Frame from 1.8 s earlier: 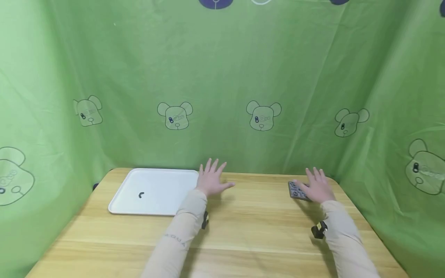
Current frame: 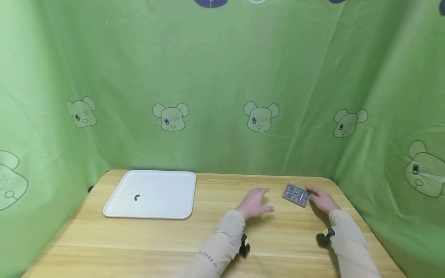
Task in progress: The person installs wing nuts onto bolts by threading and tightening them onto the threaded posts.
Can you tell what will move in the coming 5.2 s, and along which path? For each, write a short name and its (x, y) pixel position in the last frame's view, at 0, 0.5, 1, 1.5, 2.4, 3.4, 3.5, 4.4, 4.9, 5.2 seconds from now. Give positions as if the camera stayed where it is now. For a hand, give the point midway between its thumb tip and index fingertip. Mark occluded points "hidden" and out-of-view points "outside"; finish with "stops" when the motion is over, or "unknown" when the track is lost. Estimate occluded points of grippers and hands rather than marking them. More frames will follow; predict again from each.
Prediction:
gray square bolt board: (296, 195) (290, 196) (282, 194) (276, 193) (255, 195) (236, 206) (235, 209) (231, 221) stops
left hand: (282, 197) (288, 199) (284, 197) (279, 194) (259, 194) (237, 204) (236, 206) (231, 219) (229, 215) (216, 200)
right hand: (317, 191) (311, 195) (303, 197) (295, 196) (275, 197) (257, 209) (256, 211) (253, 224) stops

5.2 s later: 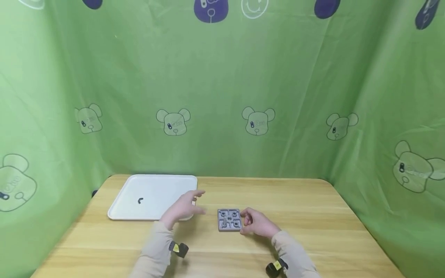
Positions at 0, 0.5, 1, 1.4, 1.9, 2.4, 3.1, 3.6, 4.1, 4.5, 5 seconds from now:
left hand: (216, 199) (182, 184) (157, 186) (149, 193) (150, 197) (151, 200) (151, 202) (147, 202) (143, 203) (143, 205) (147, 202)

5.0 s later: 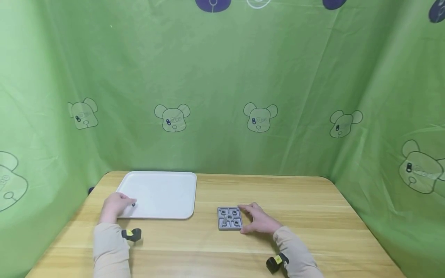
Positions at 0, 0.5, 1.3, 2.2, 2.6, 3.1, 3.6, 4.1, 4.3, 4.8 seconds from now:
black wing nut: (133, 204) (134, 202) (137, 195) (177, 182) (203, 191) (223, 205) (230, 215) stops
left hand: (145, 200) (145, 205) (146, 197) (185, 183) (211, 191) (230, 204) (236, 214) stops

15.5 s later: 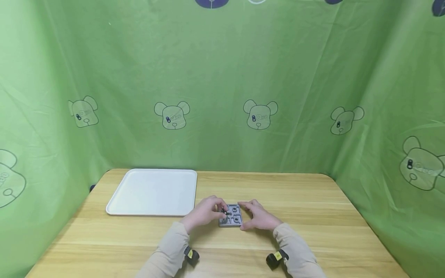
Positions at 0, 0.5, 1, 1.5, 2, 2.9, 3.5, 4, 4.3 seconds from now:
left hand: (237, 212) (237, 212) (237, 210) (237, 205) (240, 202) (240, 207) stops

